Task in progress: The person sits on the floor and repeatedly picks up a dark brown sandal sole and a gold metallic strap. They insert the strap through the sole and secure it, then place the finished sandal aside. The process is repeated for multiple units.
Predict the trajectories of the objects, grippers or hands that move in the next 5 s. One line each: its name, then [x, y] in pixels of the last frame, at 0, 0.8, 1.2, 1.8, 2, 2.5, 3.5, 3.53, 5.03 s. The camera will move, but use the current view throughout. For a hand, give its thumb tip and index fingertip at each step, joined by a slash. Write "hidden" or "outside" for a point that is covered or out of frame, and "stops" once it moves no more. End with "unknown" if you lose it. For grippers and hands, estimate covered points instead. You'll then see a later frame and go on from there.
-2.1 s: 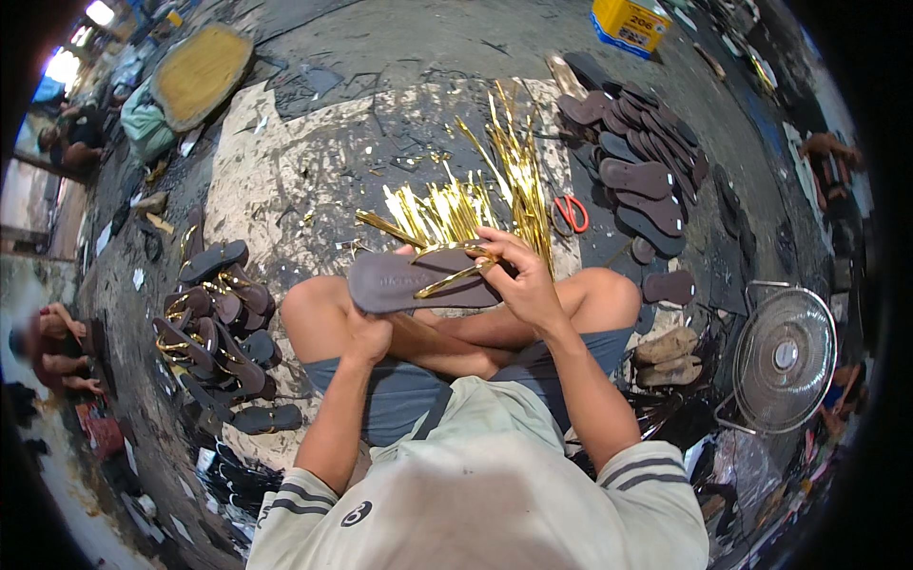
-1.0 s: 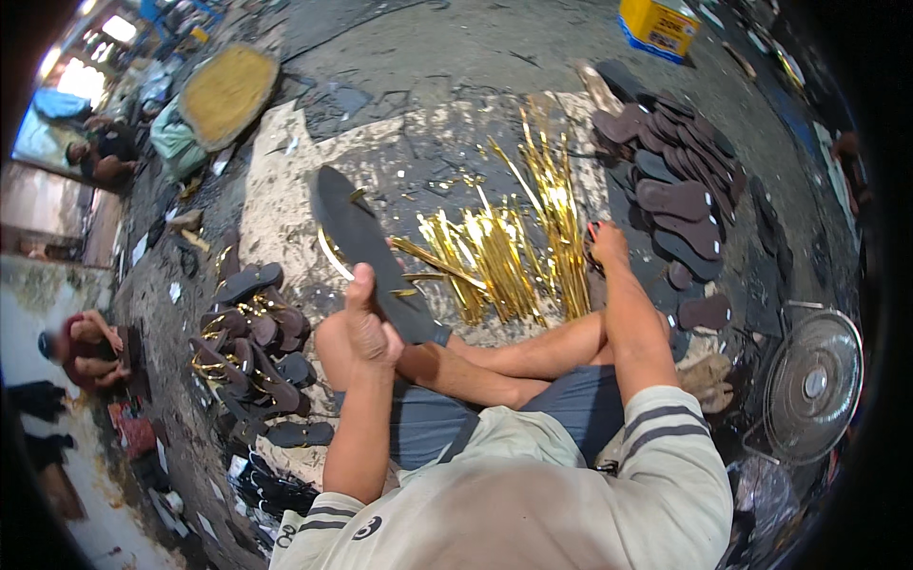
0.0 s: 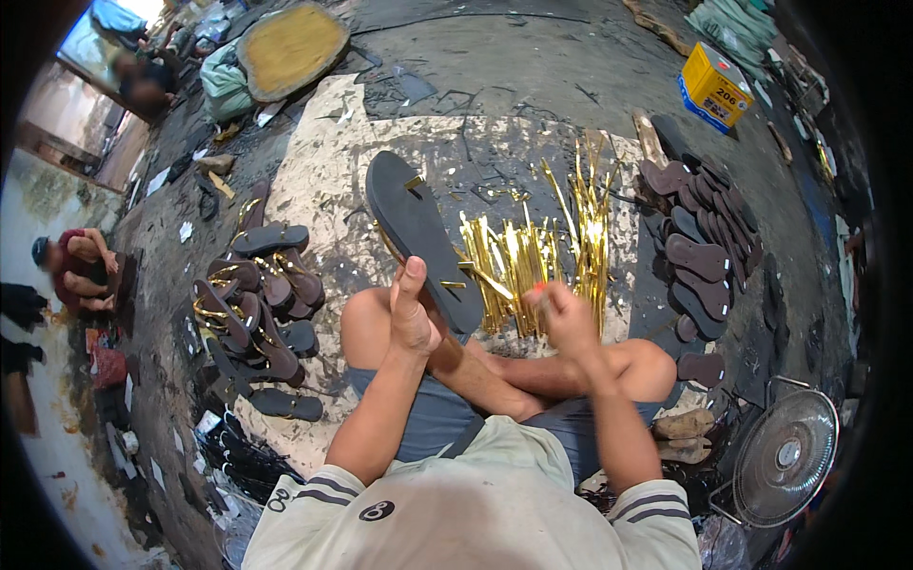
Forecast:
brown sandal with gold straps: [422, 242] [466, 270] [243, 265] [271, 243] stops
red-handled scissors: [542, 296] [634, 289] stops
left hand: [414, 258]/[437, 236] [449, 280]/[448, 266] [256, 255]/[218, 265] [315, 294]/[340, 292] [318, 290]/[339, 287] [311, 291]/[334, 284] [316, 295]/[337, 286] [318, 294]/[343, 286] [318, 303]/[343, 291]
right hand: [536, 292]/[538, 292] [533, 325]/[531, 321] [631, 296]/[626, 293] [679, 379]/[699, 394] [645, 365]/[669, 371] [683, 354]/[707, 373] [630, 348]/[645, 338] [624, 343]/[636, 334] [652, 295]/[657, 291]

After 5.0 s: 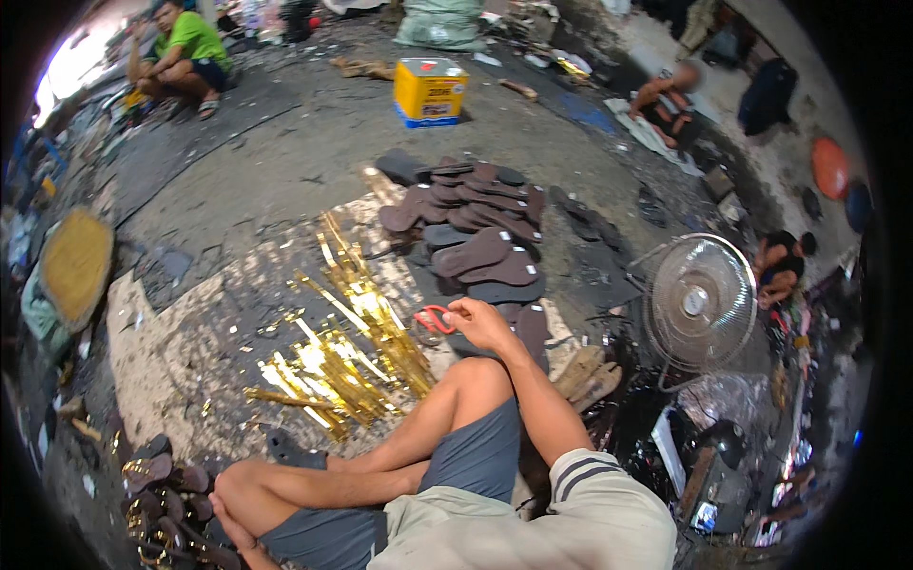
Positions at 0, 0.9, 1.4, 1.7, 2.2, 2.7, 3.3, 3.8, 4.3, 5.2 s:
dark brown sandal sole: [532, 335] [505, 280] [283, 441] [238, 484] [308, 527] [306, 531] [303, 533] [303, 533] [303, 533] [320, 534]
dark brown sandal sole: hidden [525, 261] [397, 306] stops
gold metallic strap: hidden hidden hidden hidden hidden [357, 378] [292, 445] [302, 445] [279, 444] [355, 521]
left hand: [209, 500]/[221, 479] [209, 484]/[227, 473] [240, 469]/[224, 449] [214, 499]/[196, 480] [271, 527]/[237, 504] [255, 518]/[227, 500] [271, 449]/[267, 429] [273, 452]/[260, 430] [281, 455]/[265, 430] [311, 531]/[267, 502]
right hand: [446, 317]/[452, 308] [509, 281]/[533, 269] [331, 475]/[296, 442] [322, 388]/[323, 358] [361, 368]/[365, 359] [347, 363]/[347, 365] [304, 435]/[296, 428] [324, 429]/[316, 414] [311, 453]/[286, 441] outside

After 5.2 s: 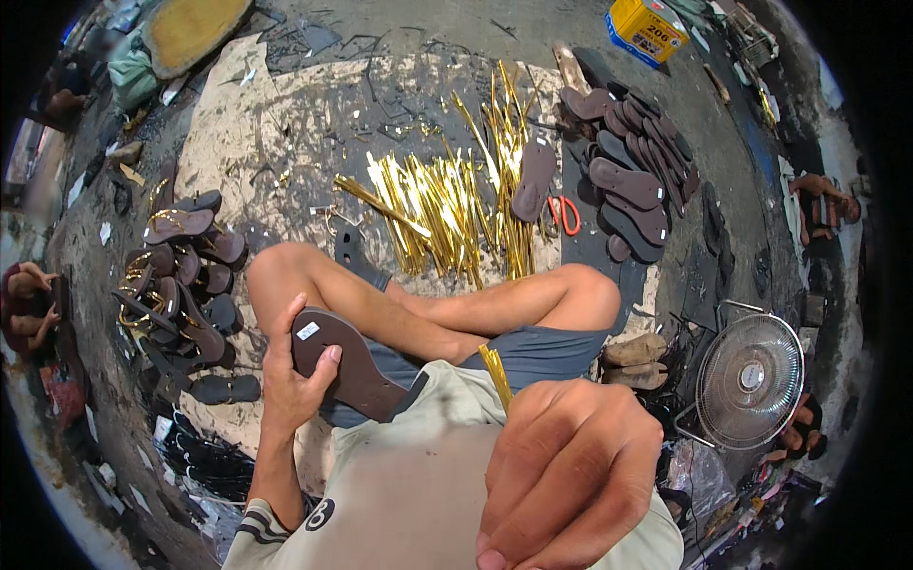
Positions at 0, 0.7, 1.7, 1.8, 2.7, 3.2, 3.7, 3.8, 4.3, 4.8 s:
dark brown sandal sole: [347, 365] [377, 280] [406, 262] [365, 226] [454, 215] [383, 242] [391, 253] stops
gold metallic strap: [498, 379] [385, 285] [413, 255] [408, 261] [465, 272] [390, 306] [423, 325] [423, 326] [412, 312] [411, 312]
left hand: [336, 357]/[305, 302] [382, 289]/[380, 260] [390, 254]/[393, 233] [358, 230]/[362, 214] [433, 307]/[430, 289] [353, 202]/[384, 190] [398, 244]/[401, 229] [405, 250]/[408, 235] [412, 257]/[407, 236] [412, 260]/[406, 235]
right hand: [545, 553]/[531, 555] [409, 293]/[418, 281] [437, 265]/[440, 252] [456, 277]/[463, 261] [466, 227]/[448, 232] [436, 258]/[438, 234] [429, 242]/[434, 237] [430, 245]/[437, 238] [431, 240]/[440, 234] [421, 243]/[430, 234]

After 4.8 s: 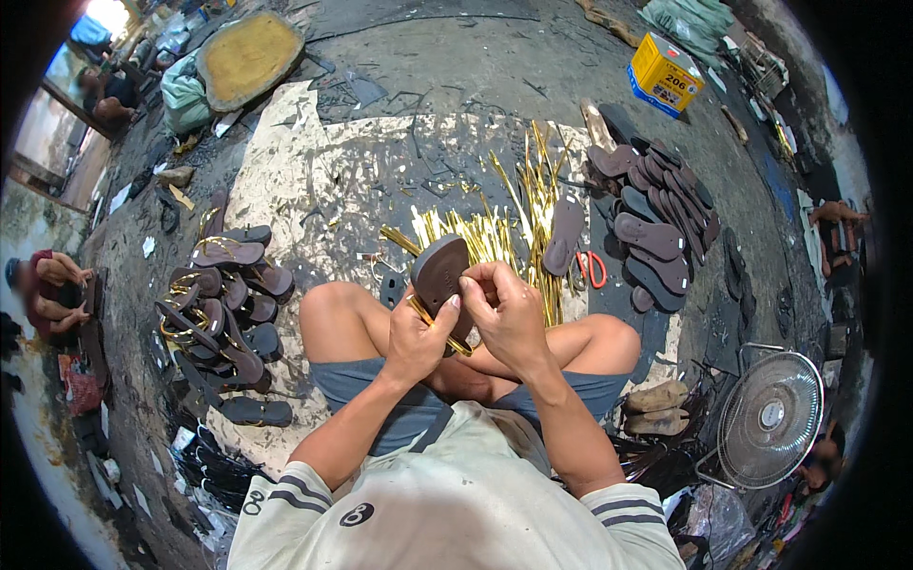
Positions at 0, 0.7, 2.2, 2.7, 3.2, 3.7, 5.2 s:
dark brown sandal sole: [445, 291] [459, 297] [212, 264] [209, 278] stops
dark brown sandal sole: [564, 237] [564, 237] [576, 227] [544, 209] [353, 362] [382, 379] [384, 396]
gold metallic strap: [456, 342] [467, 320] [199, 271] [206, 268] stops
gold metallic strap: hidden hidden hidden hidden [498, 265] [408, 301] [541, 383]
left hand: [456, 301]/[451, 279] [457, 305]/[460, 269] [218, 277]/[203, 279] [284, 279]/[274, 258] [325, 336]/[309, 294] [383, 283]/[377, 255] [373, 373]/[359, 326]
right hand: [465, 286]/[473, 279] [474, 294]/[484, 291] [561, 240]/[568, 229] [528, 247]/[548, 227] [490, 273]/[497, 268] [439, 333]/[439, 323] [569, 535]/[557, 530]

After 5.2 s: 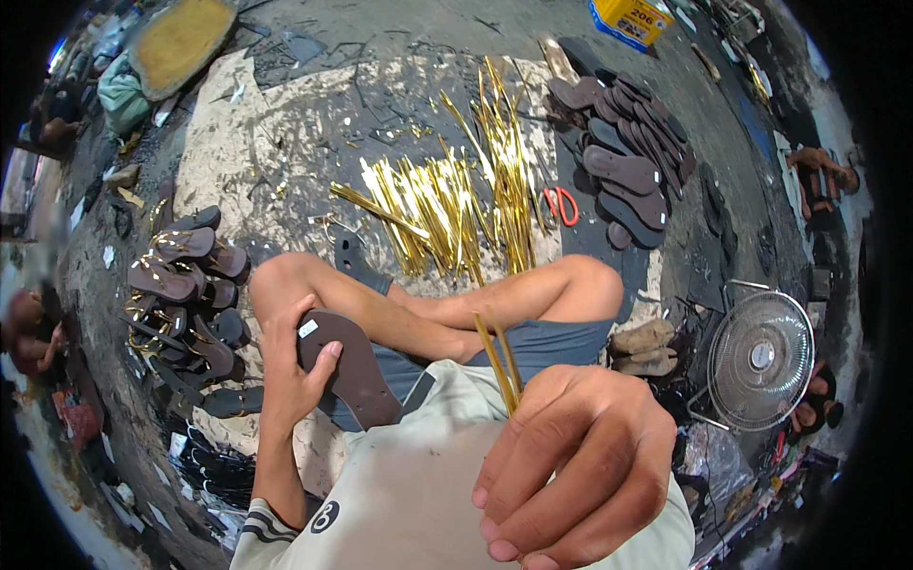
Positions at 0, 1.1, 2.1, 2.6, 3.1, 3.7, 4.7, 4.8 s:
dark brown sandal sole: [349, 370] [385, 260] [410, 233] [434, 217] [398, 275] [380, 243] [422, 252] [421, 255]
gold metallic strap: [502, 368] [394, 271] [451, 228] [329, 236] [392, 348] [406, 309] [427, 281] [426, 283]
left hand: [332, 349]/[308, 301] [386, 291]/[379, 236] [357, 253]/[356, 239] [390, 256]/[399, 223] [388, 236]/[404, 208] [390, 239]/[390, 225] [418, 269]/[415, 216] [417, 266]/[414, 217]
right hand: [550, 555]/[535, 552] [396, 275]/[407, 267] [436, 240]/[420, 250] [446, 225]/[433, 233] [421, 273]/[401, 264] [433, 238]/[437, 229] [437, 252]/[449, 248] [437, 256]/[449, 250]

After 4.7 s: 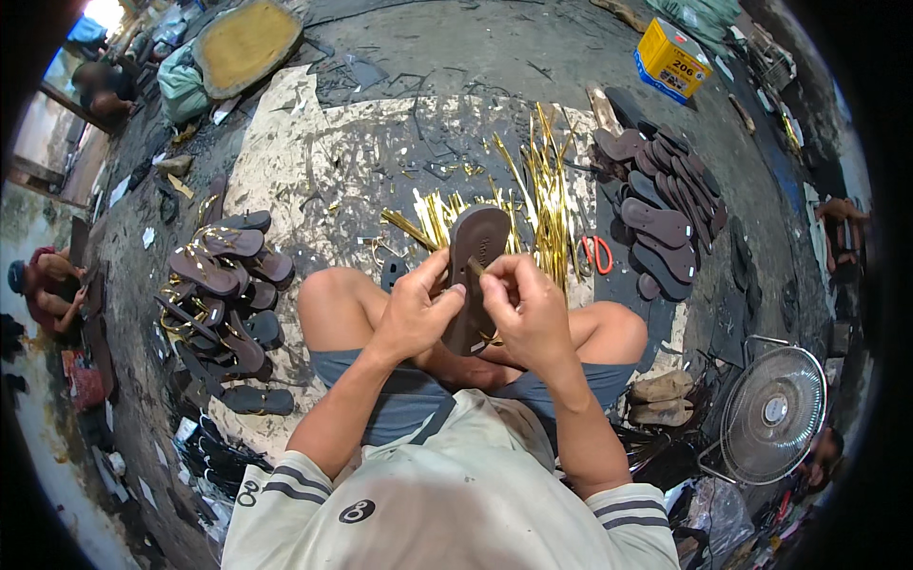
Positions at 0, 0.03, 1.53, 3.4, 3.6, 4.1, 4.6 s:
dark brown sandal sole: [475, 278] [474, 280] [447, 245] [228, 245] stops
dark brown sandal sole: [656, 222] [656, 222] [656, 222] [349, 281] [368, 349] [376, 368] [376, 368]
gold metallic strap: [479, 302] [479, 304] [476, 250] [221, 236] stops
gold metallic strap: hidden hidden hidden hidden [488, 247] [403, 257] [361, 304]
left hand: [466, 295]/[467, 246] [465, 292]/[467, 247] [386, 253]/[403, 229] [307, 250]/[296, 225] [313, 327]/[296, 295] [381, 257]/[377, 234] [315, 274]/[309, 248]
right hand: [486, 280]/[496, 278] [485, 284]/[496, 280] [500, 269]/[506, 258] [450, 265]/[445, 242] [483, 244]/[493, 240] [433, 272]/[433, 263] [449, 258]/[455, 252]

